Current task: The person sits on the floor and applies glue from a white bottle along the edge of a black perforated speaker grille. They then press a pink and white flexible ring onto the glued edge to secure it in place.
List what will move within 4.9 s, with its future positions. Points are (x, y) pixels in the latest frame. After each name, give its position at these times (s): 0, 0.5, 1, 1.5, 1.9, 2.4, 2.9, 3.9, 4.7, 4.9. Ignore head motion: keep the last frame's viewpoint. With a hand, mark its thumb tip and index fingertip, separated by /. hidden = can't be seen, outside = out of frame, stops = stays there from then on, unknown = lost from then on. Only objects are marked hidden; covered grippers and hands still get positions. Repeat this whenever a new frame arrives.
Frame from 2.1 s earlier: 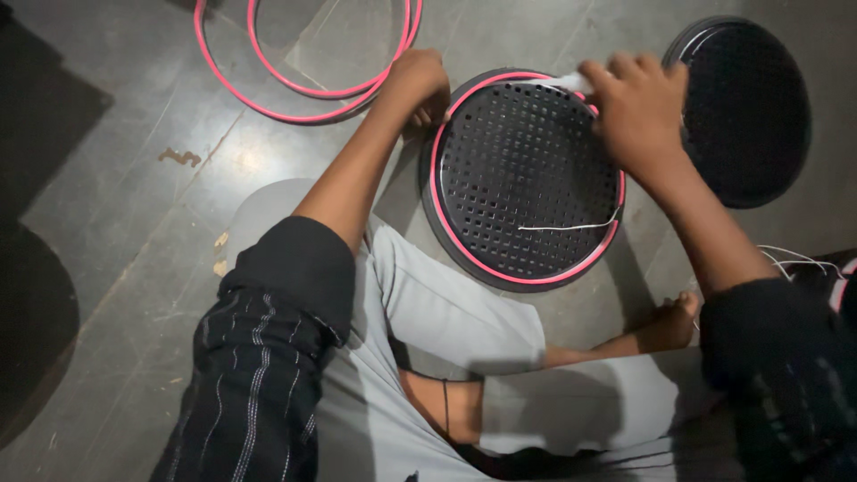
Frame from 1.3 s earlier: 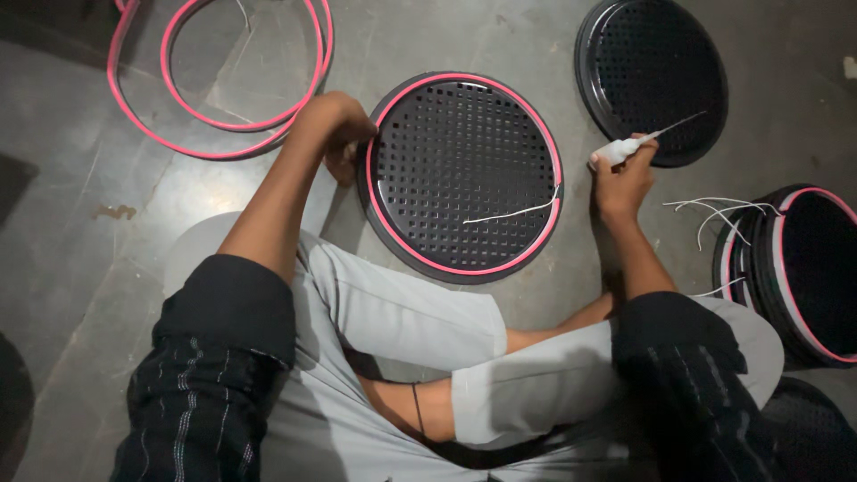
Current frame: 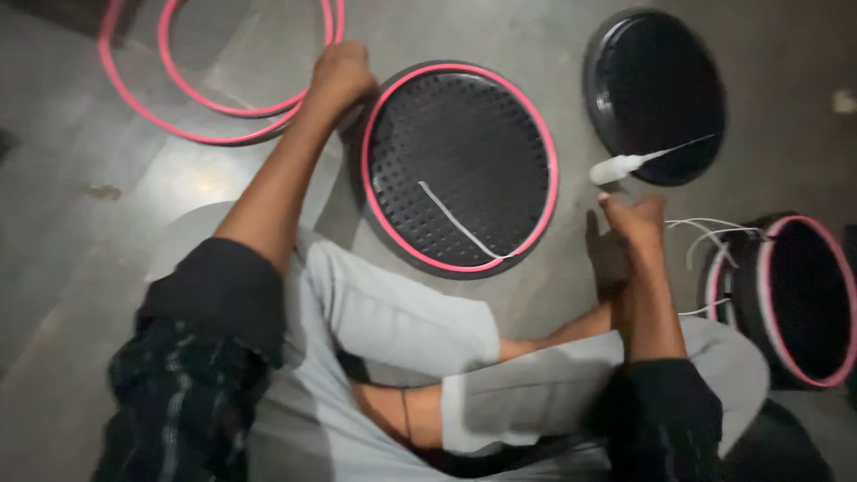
white glue bottle with long nozzle: (617, 167) (624, 137) (464, 109) (436, 80) (446, 58) (457, 46) (431, 114) (541, 92) (620, 167) (619, 168)
pink and white flexible ring with wire: (451, 66) (447, 65) (440, 62) (433, 59) (433, 60) (430, 60) (432, 59) (440, 63) (453, 62) (450, 60)
left hand: (366, 84)/(360, 70) (369, 115)/(361, 101) (379, 113)/(359, 106) (378, 107)/(366, 109) (371, 106)/(367, 103) (371, 105)/(367, 103) (367, 98)/(369, 98) (376, 104)/(371, 100) (361, 120)/(352, 106) (363, 123)/(354, 107)
right hand: (603, 196)/(631, 203) (603, 150)/(614, 130) (486, 112)/(472, 93) (466, 75)/(454, 60) (473, 50)/(474, 42) (489, 41)/(497, 37) (470, 106)/(445, 92) (563, 111)/(565, 91) (596, 177)/(639, 154) (591, 198)/(620, 202)

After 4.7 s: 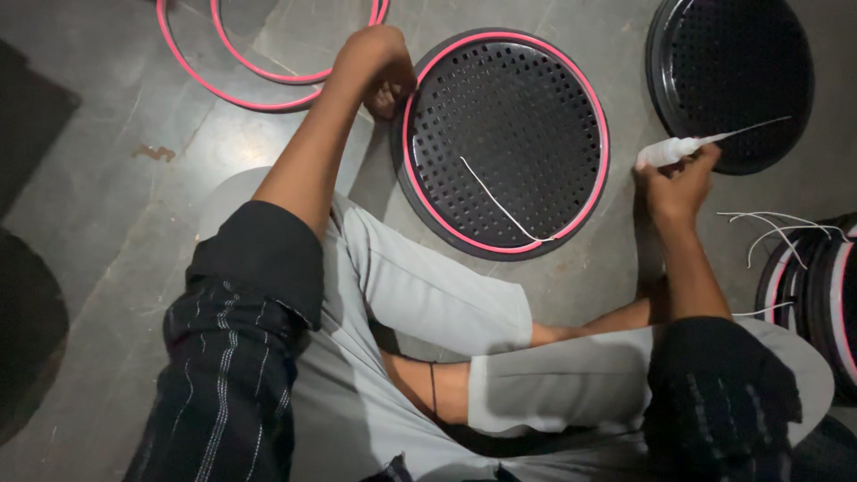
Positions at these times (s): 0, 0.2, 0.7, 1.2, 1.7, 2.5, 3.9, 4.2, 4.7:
right hand: (640, 162)/(690, 140) (632, 185)/(663, 191) (601, 180)/(606, 196) (602, 180)/(608, 197) (601, 181)/(609, 197) (602, 180)/(607, 195) (510, 246)/(518, 218) (503, 259)/(517, 250) (504, 251)/(518, 248)

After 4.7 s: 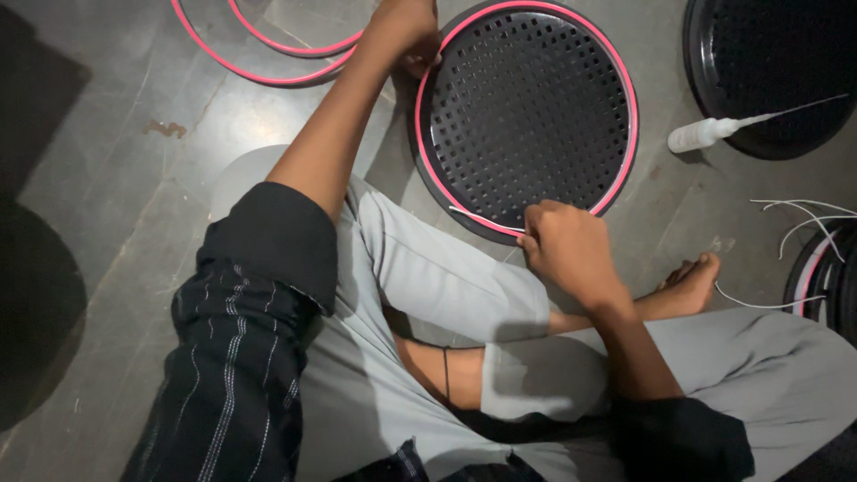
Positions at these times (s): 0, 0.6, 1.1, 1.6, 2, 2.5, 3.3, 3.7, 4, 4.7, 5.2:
white glue bottle with long nozzle: (700, 134) (700, 134) (700, 134) (699, 127) (623, 70) (529, 35) (525, 18) (525, 12) (525, 12) (532, 8) (533, 5)
left hand: (419, 62)/(415, 53) (421, 69)/(417, 54) (431, 67)/(420, 47) (420, 65)/(414, 54) (424, 67)/(415, 49) (422, 63)/(413, 63) (425, 49)/(440, 27) (429, 51)/(454, 23) (434, 50)/(456, 25) (444, 39)/(448, 6) (437, 44)/(469, 1)
right hand: (520, 236)/(535, 234) (491, 233)/(497, 210) (656, 165)/(670, 165) (675, 134)/(708, 117) (621, 94)/(635, 67) (567, 36)/(558, 25) (566, 9)/(571, 11) (576, 11)/(569, 5) (574, 11)/(570, 3) (584, 10)/(570, 2) (582, 5)/(574, 2)

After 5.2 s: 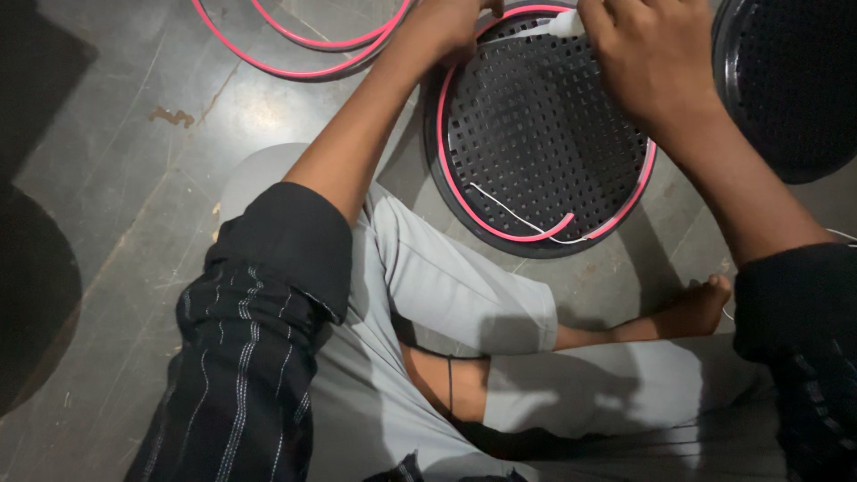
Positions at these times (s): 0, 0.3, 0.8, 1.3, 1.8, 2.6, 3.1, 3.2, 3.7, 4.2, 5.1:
white glue bottle with long nozzle: (568, 24) (567, 24) (572, 21) (580, 11) (582, 3) (617, 2) (723, 110) (720, 127) (702, 148) (706, 149) (720, 120)
black perforated speaker grille: (541, 130) (540, 129) (539, 131) (539, 132) (541, 128) (540, 130) (536, 132) (538, 131) (532, 146) (540, 146) (548, 152)
pink and white flexible ring with wire: (536, 8) (534, 8) (534, 11) (531, 13) (532, 7) (535, 8) (537, 12) (545, 9) (538, 23) (545, 26) (575, 32)
left hand: (458, 55)/(493, 14) (463, 52)/(501, 10) (462, 54)/(501, 15) (471, 45)/(497, 17) (496, 15)/(496, 6) (490, 24)/(493, 8) (484, 21)/(478, 13) (483, 23)/(476, 17) (479, 37)/(460, 11) (447, 93)/(439, 89) (467, 63)/(461, 45)
right hand: (617, 27)/(608, 22) (618, 26)/(607, 23) (624, 24)/(611, 23) (632, 15)/(623, 13) (642, 13)/(627, 9) (672, 14)/(664, 10) (695, 124)/(725, 111) (698, 126)/(738, 114) (675, 164)/(722, 147) (632, 176)/(656, 182) (698, 123)/(719, 114)

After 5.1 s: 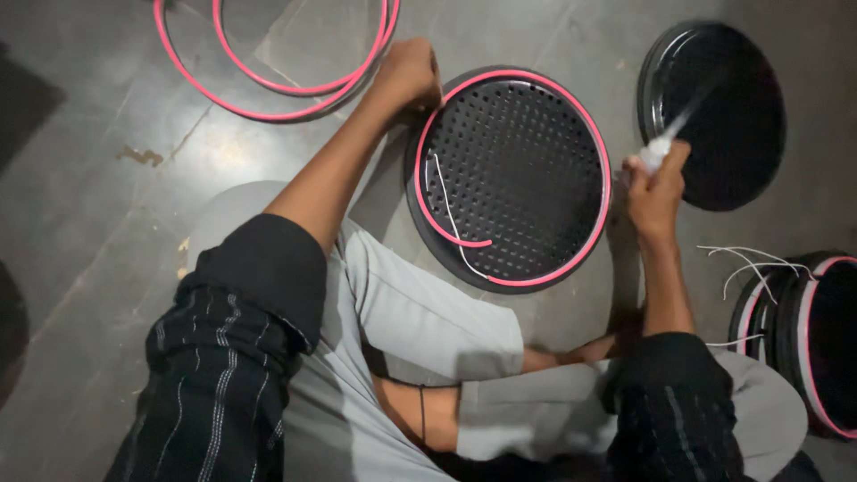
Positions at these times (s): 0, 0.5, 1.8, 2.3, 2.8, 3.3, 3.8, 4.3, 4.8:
white glue bottle with long nozzle: (653, 153) (534, 101) (544, 64) (660, 129) (653, 179) stops
pink and white flexible ring with wire: (529, 75) (516, 68) (516, 72) (524, 79) (525, 81) (544, 77) (540, 94) (537, 88) (544, 92)
left hand: (434, 99)/(428, 83) (439, 100)/(425, 81) (438, 101)/(424, 86) (434, 105)/(425, 81) (422, 107)/(418, 87) (425, 122)/(419, 116) (435, 117)/(440, 97) (439, 124)/(433, 107) (433, 132)/(428, 115)
right hand: (636, 155)/(653, 148) (562, 104)/(552, 91) (574, 75)/(585, 69) (646, 145)/(668, 126) (636, 178)/(668, 170) (593, 224)/(606, 242) (501, 231)/(510, 217) (439, 240)/(447, 238) (444, 235)/(452, 240)

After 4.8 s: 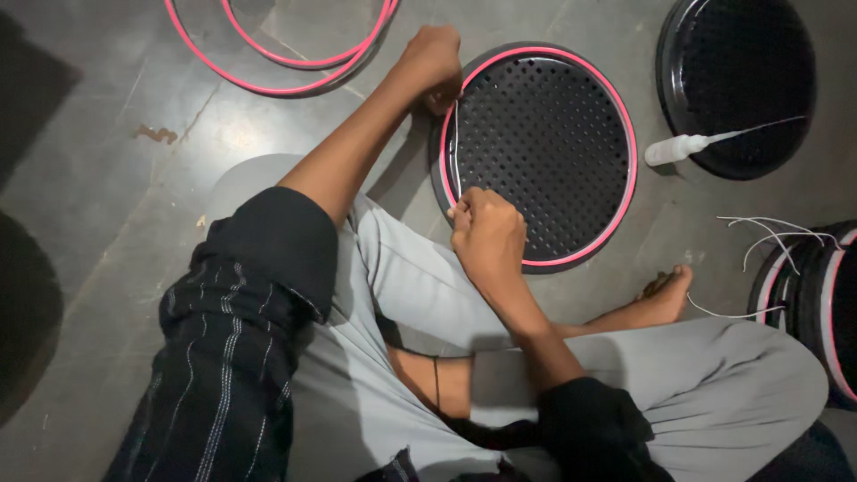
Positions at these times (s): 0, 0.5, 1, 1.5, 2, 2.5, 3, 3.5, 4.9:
white glue bottle with long nozzle: (675, 149) (675, 149) (675, 149) (675, 149) (675, 149) (675, 149) (690, 131) (570, 119) (587, 62)
pink and white flexible ring with wire: (561, 54) (565, 49) (559, 53) (563, 51) (565, 50) (571, 48) (579, 50) (574, 44) (563, 49)
left hand: (445, 100)/(440, 82) (450, 98)/(442, 81) (452, 92)/(444, 75) (452, 97)/(443, 87) (456, 91)/(445, 82) (453, 95)/(440, 87) (437, 104)/(432, 88) (449, 108)/(443, 96) (441, 105)/(424, 95)
right hand: (455, 206)/(464, 210) (465, 162)/(477, 171) (465, 227)/(471, 218) (484, 200)/(475, 189) (457, 209)/(461, 205) (627, 175)/(643, 183) (669, 135)/(686, 126) (591, 132)/(577, 103) (617, 68)/(618, 58)

